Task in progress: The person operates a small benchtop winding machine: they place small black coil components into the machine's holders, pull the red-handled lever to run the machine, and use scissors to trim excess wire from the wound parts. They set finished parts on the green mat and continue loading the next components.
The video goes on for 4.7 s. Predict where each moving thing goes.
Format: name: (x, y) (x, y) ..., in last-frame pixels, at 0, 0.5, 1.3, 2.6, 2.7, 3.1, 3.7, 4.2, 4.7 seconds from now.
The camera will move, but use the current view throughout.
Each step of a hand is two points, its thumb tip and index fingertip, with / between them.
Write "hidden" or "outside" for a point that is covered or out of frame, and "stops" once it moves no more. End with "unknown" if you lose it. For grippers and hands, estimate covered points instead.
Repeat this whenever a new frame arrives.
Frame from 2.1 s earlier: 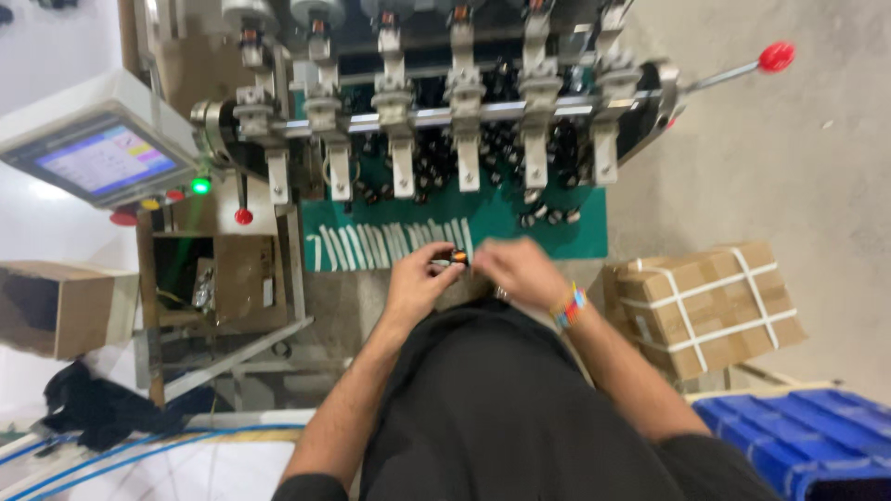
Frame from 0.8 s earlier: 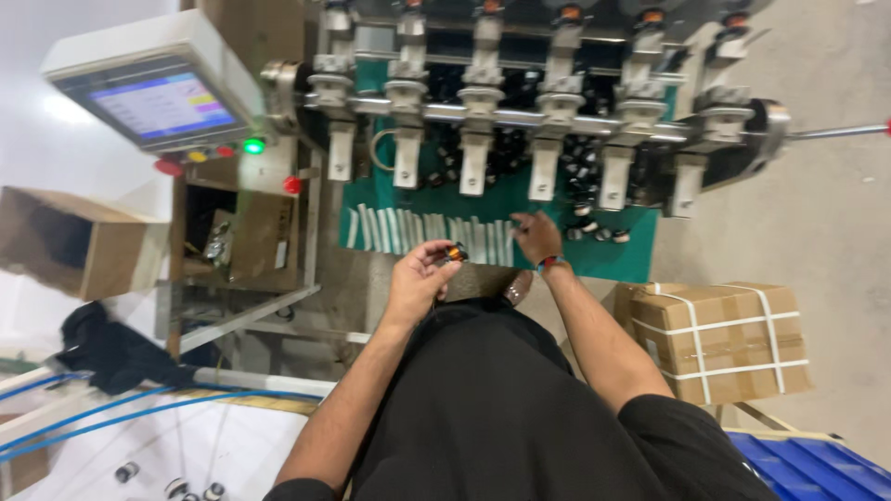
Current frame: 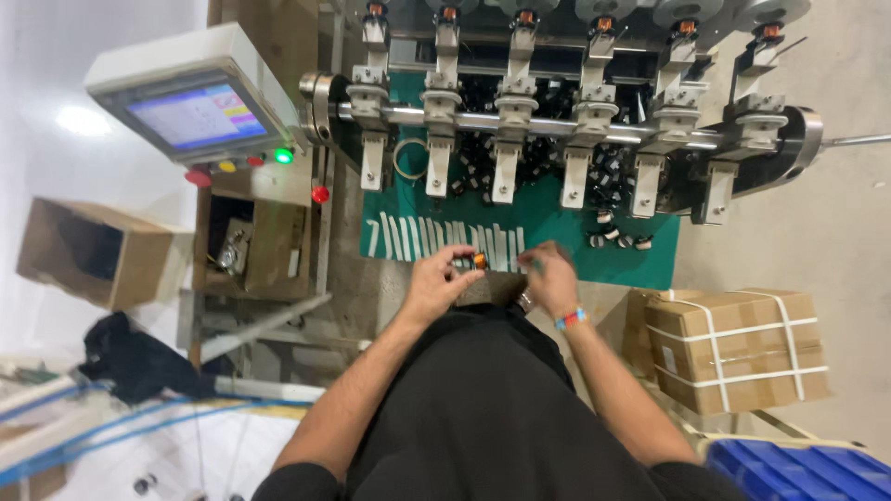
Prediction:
small black copper-wound coil: (476, 260) (559, 268) (504, 279) (612, 247) stops
small black copper-wound coil: hidden hidden hidden hidden (484, 208) (525, 275) (469, 233) (480, 240) (524, 279)
white tape strip: (529, 264) (569, 301) (500, 280) hidden hidden hidden hidden hidden hidden
left hand: (479, 273)/(474, 251) (548, 283)/(558, 253) (492, 279)/(504, 255) (494, 197)/(477, 197) (499, 203)/(480, 198) (511, 263)/(506, 231) (460, 242)/(461, 228) (473, 248)/(481, 232) (518, 280)/(523, 259)
right hand: (525, 263)/(520, 258) (560, 274)/(561, 251) (524, 268)/(523, 258) (585, 284)/(587, 279) (578, 287)/(577, 277) (530, 286)/(526, 253) (486, 277)/(497, 240) (515, 271)/(511, 280) (540, 270)/(538, 277)

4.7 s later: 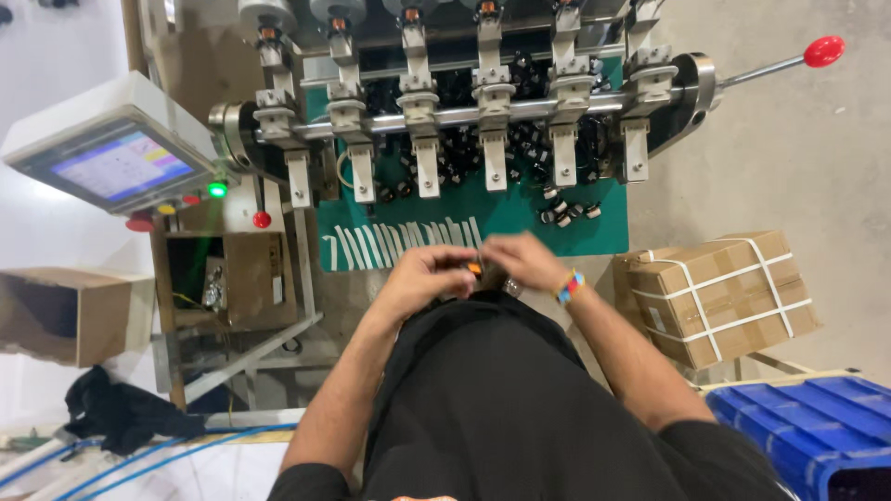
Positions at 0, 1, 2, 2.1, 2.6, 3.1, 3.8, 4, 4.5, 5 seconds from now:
small black copper-wound coil: (472, 267) (401, 266) (427, 241) (441, 238) (495, 254) (491, 273) (494, 227) stops
small black copper-wound coil: hidden hidden hidden hidden hidden hidden hidden hidden (430, 255) (471, 260)
white tape strip: (475, 232) (475, 232) (451, 255) (462, 260) (489, 258) hidden hidden hidden hidden hidden
left hand: (463, 269)/(468, 248) (410, 278)/(398, 256) (433, 249)/(429, 226) (443, 253)/(439, 229) (479, 255)/(489, 244) (499, 280)/(480, 236) (392, 193)/(381, 179) (390, 187)/(378, 168) (448, 262)/(432, 221) (457, 258)/(468, 258)
right hand: (481, 255)/(483, 263) (472, 225)/(471, 223) (477, 264)/(467, 274) (473, 264)/(469, 275) (508, 247)/(506, 240) (504, 270)/(497, 263) (516, 263)/(518, 247) (491, 296)/(492, 279) (447, 281)/(431, 250) (469, 268)/(465, 246)

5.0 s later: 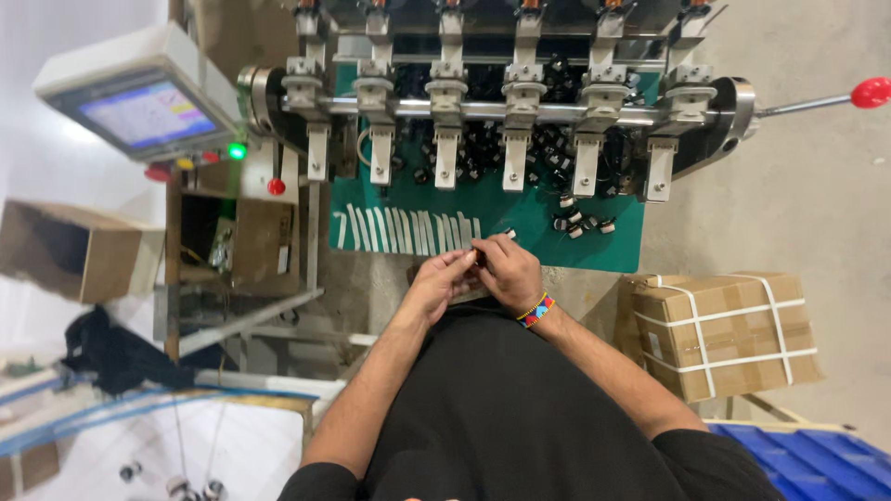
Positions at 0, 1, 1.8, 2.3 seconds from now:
small black copper-wound coil: (477, 257) (455, 280) (458, 241) (431, 254)
left hand: (465, 254)/(475, 256) (448, 286)/(455, 261) (460, 255)/(463, 227) (431, 265)/(426, 244)
right hand: (475, 266)/(474, 243) (485, 239)/(487, 253) (459, 273)/(460, 291) (509, 244)/(507, 233)

